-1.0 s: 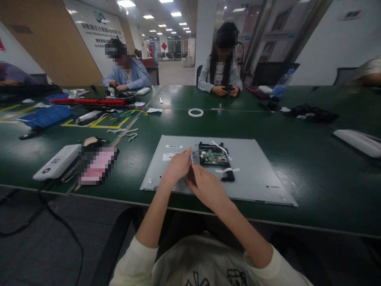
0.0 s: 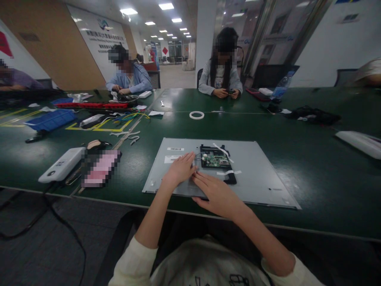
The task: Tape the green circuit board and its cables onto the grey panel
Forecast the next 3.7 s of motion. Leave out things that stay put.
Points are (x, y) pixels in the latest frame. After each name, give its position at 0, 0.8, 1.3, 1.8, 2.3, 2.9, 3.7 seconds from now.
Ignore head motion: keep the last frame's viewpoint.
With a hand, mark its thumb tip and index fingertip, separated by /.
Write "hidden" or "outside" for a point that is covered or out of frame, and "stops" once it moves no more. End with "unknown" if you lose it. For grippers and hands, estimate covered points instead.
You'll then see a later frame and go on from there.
grey metal panel: (217, 172) (217, 170) (223, 168) (260, 161) (298, 159) (305, 157) (311, 157)
green circuit board with black frame and cables: (215, 160) (215, 160) (221, 158) (255, 151) (297, 151) (310, 152) (317, 152)
white tape strip: (194, 163) (267, 137) stops
left hand: (196, 167)/(196, 156) (179, 148)/(178, 139) (177, 149)/(177, 140) (179, 150)/(178, 141) (181, 151)/(183, 144) (184, 155)/(187, 151) (186, 157)/(188, 153)
right hand: (196, 198)/(191, 179) (203, 199)/(193, 181) (204, 189)/(198, 173) (226, 161)/(226, 152) (257, 147)/(262, 143) (266, 143)/(274, 141) (275, 144)/(286, 141)

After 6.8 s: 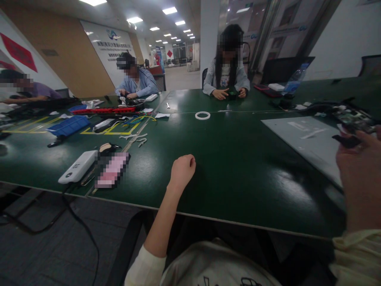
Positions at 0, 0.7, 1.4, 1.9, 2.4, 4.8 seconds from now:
white tape strip: (313, 133) (313, 133) (313, 133) (313, 133) hidden (214, 155)
white tape strip: hidden (244, 155) (248, 162) stops
left hand: (194, 161)/(196, 164) (192, 157)/(195, 157) (233, 157)/(230, 146) (231, 156)/(229, 148) stops

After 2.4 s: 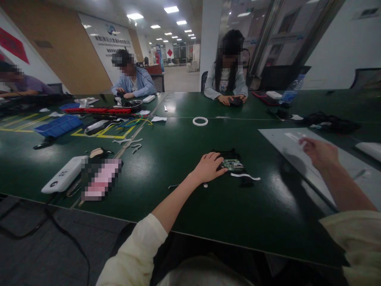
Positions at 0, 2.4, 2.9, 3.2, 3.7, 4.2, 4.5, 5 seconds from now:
grey metal panel: (330, 168) (330, 168) (330, 168) (330, 168) (330, 168) (330, 168) (332, 177) (332, 179)
green circuit board with black frame and cables: (230, 164) (230, 165) (230, 165) (230, 161) (230, 164) (229, 165) (227, 162) (219, 148)
white tape strip: hidden (211, 173) (212, 173) (211, 172) (201, 172) (204, 177) (204, 175) (197, 168)
white tape strip: (359, 175) hidden hidden (211, 166) (205, 171) (211, 171) (208, 168) (199, 162)
white tape strip: (245, 176) (245, 176) (245, 176) (245, 176) (245, 176) (245, 176) (241, 171) (235, 155)
left hand: (227, 170)/(225, 160) (226, 170)/(223, 160) (226, 170)/(223, 160) (224, 172)/(224, 165) (223, 170)/(223, 160) (226, 174)/(221, 162) (224, 169)/(219, 158) (213, 155)/(210, 148)

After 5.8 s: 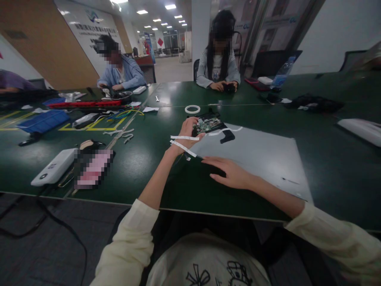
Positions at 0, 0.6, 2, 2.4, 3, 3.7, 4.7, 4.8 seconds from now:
grey metal panel: (253, 159) (220, 158) (216, 158) stops
green circuit board with black frame and cables: (208, 124) (216, 138) (214, 146) (224, 142) (219, 157) (212, 157) stops
white tape strip: (185, 138) (194, 145) (187, 142) (186, 140) (186, 139) (187, 141) (182, 138) (182, 138)
white tape strip: (226, 130) (231, 150) (228, 159) (231, 158) (199, 154) hidden (205, 144) (205, 144)
left hand: (203, 134)/(199, 125) (211, 148)/(209, 137) (203, 142)/(206, 133) (200, 139)/(201, 133) (199, 136)/(199, 134) (199, 137)/(199, 133) (193, 134)/(196, 130) (193, 133)/(196, 130)
right hand: (211, 176)/(202, 162) (211, 205)/(194, 191) (219, 156)/(212, 133) (223, 148)/(231, 135) (223, 146)/(219, 140) (225, 165)/(215, 147) (222, 159)/(219, 149) (222, 159)/(219, 149)

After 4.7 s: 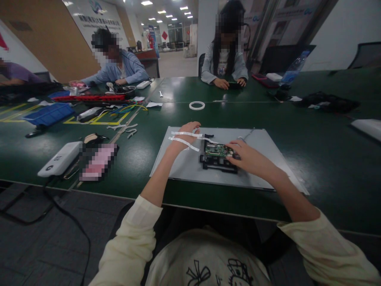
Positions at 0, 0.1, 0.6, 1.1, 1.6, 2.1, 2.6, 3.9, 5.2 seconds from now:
white tape strip: (185, 143) (185, 143) (189, 149) (192, 152) (192, 152) (192, 152) (187, 144) stops
white tape strip: (187, 134) (187, 134) (195, 141) (199, 147) (199, 147) (198, 148) (188, 137) (191, 137) (189, 133)
left hand: (198, 130)/(202, 127) (198, 130)/(201, 127) (212, 146)/(213, 134) (215, 160)/(217, 143) (215, 159)/(217, 143) (215, 160)/(217, 142) (198, 135)/(200, 133) (204, 139)/(202, 141) (202, 135)/(201, 141)
right hand: (227, 157)/(224, 146) (228, 156)/(224, 146) (228, 156)/(224, 146) (228, 155)/(223, 145) (246, 144)/(241, 140) (250, 145)/(246, 142) (248, 144)/(245, 138) (221, 162)/(218, 141) (211, 136)/(212, 137)

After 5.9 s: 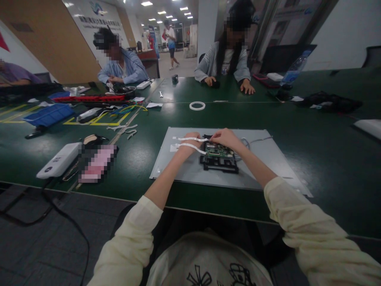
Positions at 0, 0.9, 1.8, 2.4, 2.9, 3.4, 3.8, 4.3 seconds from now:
left hand: (202, 140)/(200, 143) (203, 141)/(200, 142) (203, 141)/(199, 142) (203, 141)/(197, 140) (197, 142)/(194, 141) (195, 142)/(193, 141) (193, 140)/(193, 140) (204, 140)/(201, 141)
right hand: (211, 140)/(212, 142) (212, 141)/(210, 143) (211, 141)/(212, 143) (212, 141)/(214, 143) (218, 141)/(217, 140) (227, 177)/(221, 145) (229, 174)/(222, 143) (230, 146)/(224, 140)

